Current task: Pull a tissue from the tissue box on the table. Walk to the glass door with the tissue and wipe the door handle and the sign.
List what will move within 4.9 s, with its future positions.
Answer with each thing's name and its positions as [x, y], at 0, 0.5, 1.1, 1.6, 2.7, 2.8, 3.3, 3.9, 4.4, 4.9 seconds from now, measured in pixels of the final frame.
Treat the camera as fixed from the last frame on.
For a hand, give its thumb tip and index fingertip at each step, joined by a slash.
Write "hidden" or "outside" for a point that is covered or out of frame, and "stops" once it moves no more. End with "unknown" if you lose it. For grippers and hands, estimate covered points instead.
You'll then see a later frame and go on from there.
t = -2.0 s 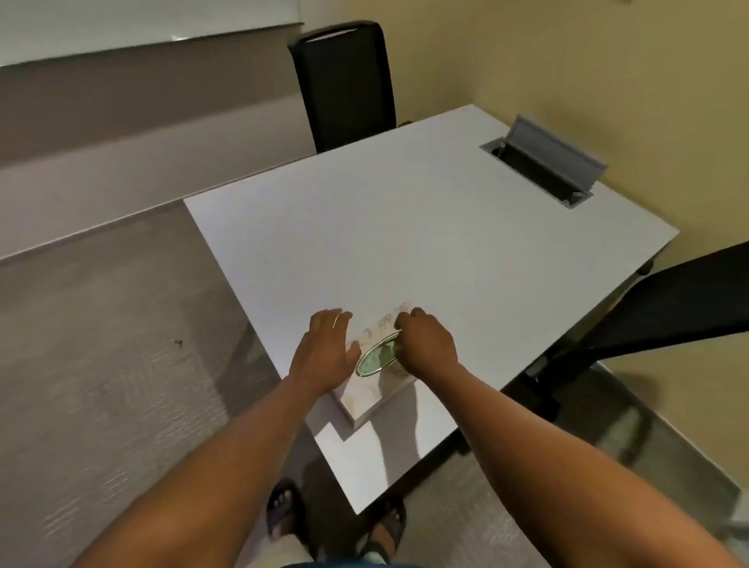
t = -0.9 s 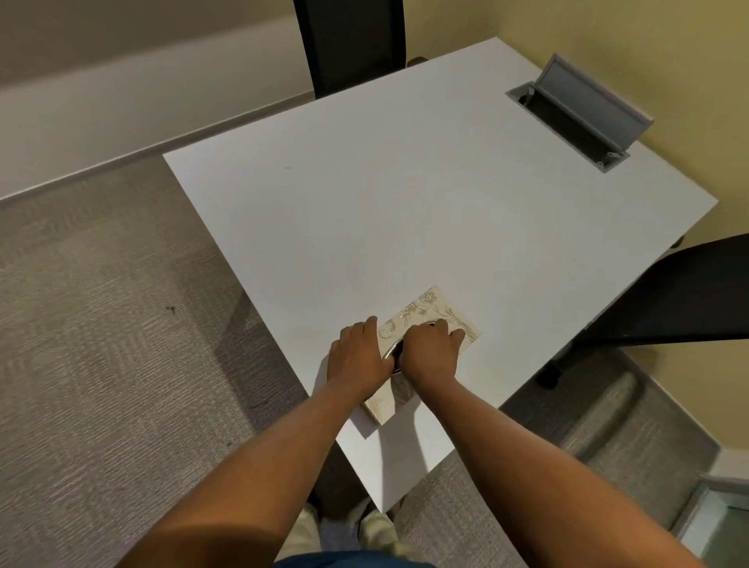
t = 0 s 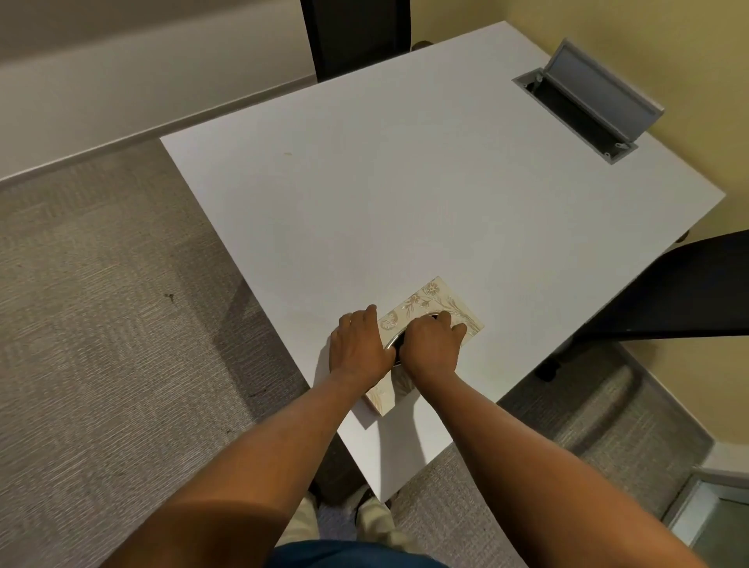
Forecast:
white tissue: hidden hidden [427, 331] [446, 336] [593, 336] [626, 354] outside outside hidden hidden
left hand: [392, 346]/[373, 309] [393, 346]/[370, 308] [393, 346]/[368, 310] [390, 347]/[364, 318] [566, 333]/[570, 329] [605, 345]/[602, 340] outside outside outside unknown
right hand: [419, 343]/[415, 345] [417, 329]/[427, 337] [438, 325]/[431, 327] [472, 309]/[457, 315] [654, 334]/[629, 319] [681, 368]/[661, 345] outside outside unknown

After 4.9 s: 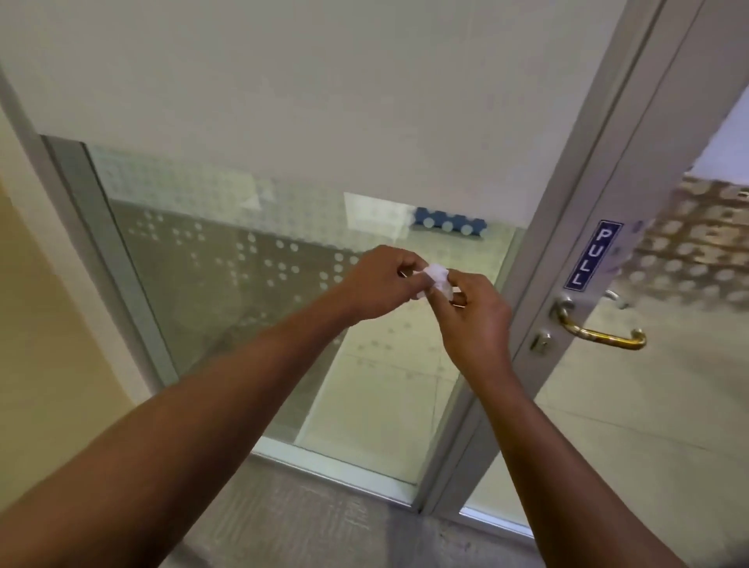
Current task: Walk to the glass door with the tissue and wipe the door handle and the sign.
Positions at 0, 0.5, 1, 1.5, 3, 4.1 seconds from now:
white tissue: [435, 279] [558, 230] [644, 244] [661, 228] [628, 232] [634, 242]
left hand: [433, 277]/[429, 289] [546, 221]/[544, 227] [613, 214]/[620, 201] [614, 216]/[664, 159] stops
right hand: [430, 283]/[435, 271] [555, 229]/[559, 227] [653, 249]/[657, 235] [664, 228]/[673, 220] [628, 240]/[638, 228] [639, 248]/[656, 238]

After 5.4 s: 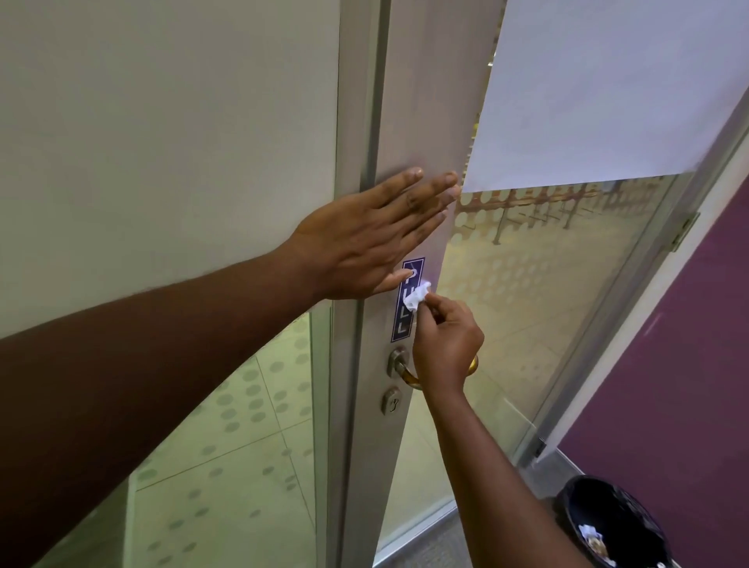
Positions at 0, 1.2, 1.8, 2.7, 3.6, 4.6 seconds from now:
white tissue: [417, 295] [424, 265] [436, 246] [427, 278] [433, 316] [475, 325]
right hand: [424, 301]/[424, 292] [426, 278]/[432, 260] [440, 254]/[445, 239] [421, 291]/[423, 278] [439, 317]/[436, 310] [471, 315]/[467, 315]

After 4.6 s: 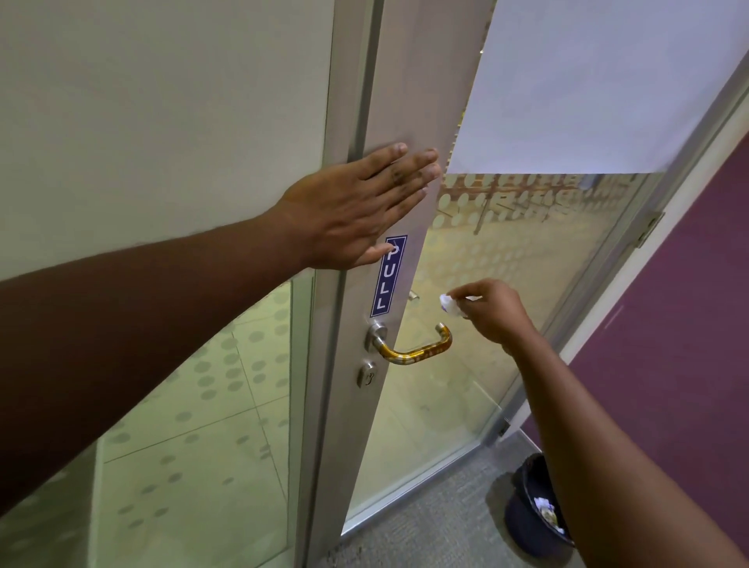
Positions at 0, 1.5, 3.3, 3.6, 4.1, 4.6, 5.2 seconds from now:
white tissue: [452, 305] [448, 336] [440, 360] [466, 320] [445, 333] [439, 323] [464, 333]
right hand: [449, 295]/[445, 295] [451, 335]/[442, 326] [432, 375]/[431, 355] [466, 322]/[456, 319] [446, 330]/[436, 327] [437, 323]/[432, 315] [466, 344]/[456, 330]

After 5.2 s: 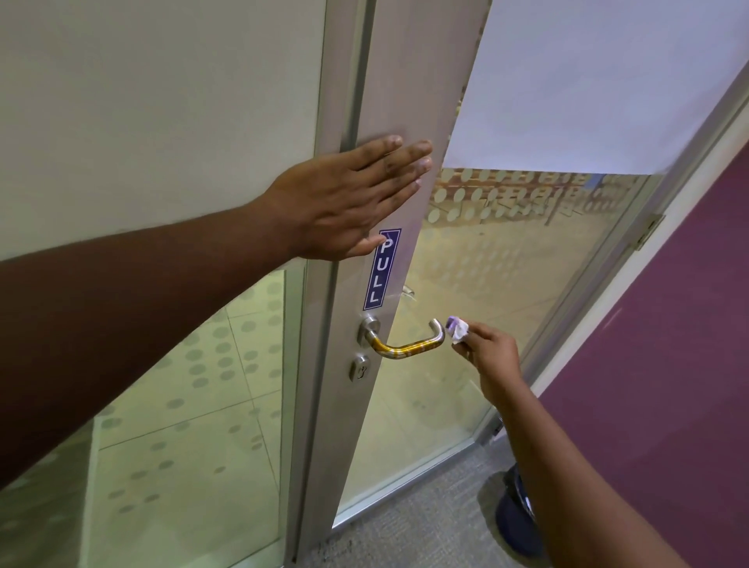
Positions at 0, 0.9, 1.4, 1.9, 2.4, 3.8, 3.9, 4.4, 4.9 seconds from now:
white tissue: [456, 329] [426, 347] [422, 351] [439, 317] [424, 336] [408, 343] [412, 345] [393, 350] [403, 339]
right hand: [458, 340]/[448, 325] [429, 346]/[426, 349] [421, 347]/[420, 354] [445, 323]/[441, 320] [429, 345]/[424, 343] [423, 350]/[405, 338] [422, 348]/[409, 340] [403, 341]/[389, 352] [408, 336]/[403, 337]

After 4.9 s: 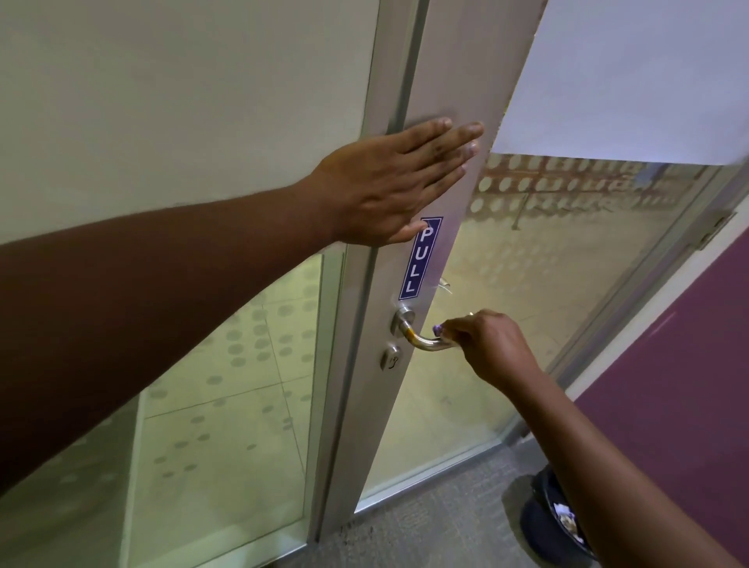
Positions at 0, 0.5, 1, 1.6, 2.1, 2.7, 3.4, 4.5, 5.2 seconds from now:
white tissue: [439, 331] [456, 366] [425, 352] [446, 311] [405, 327] [415, 352] [405, 328] [442, 383] [408, 336]
right hand: [444, 329]/[438, 330] [467, 359]/[460, 354] [415, 352]/[420, 333] [449, 328]/[439, 304] [436, 341]/[401, 337] [423, 348]/[398, 343] [427, 351]/[414, 348] [445, 386]/[435, 378] [405, 351]/[404, 334]

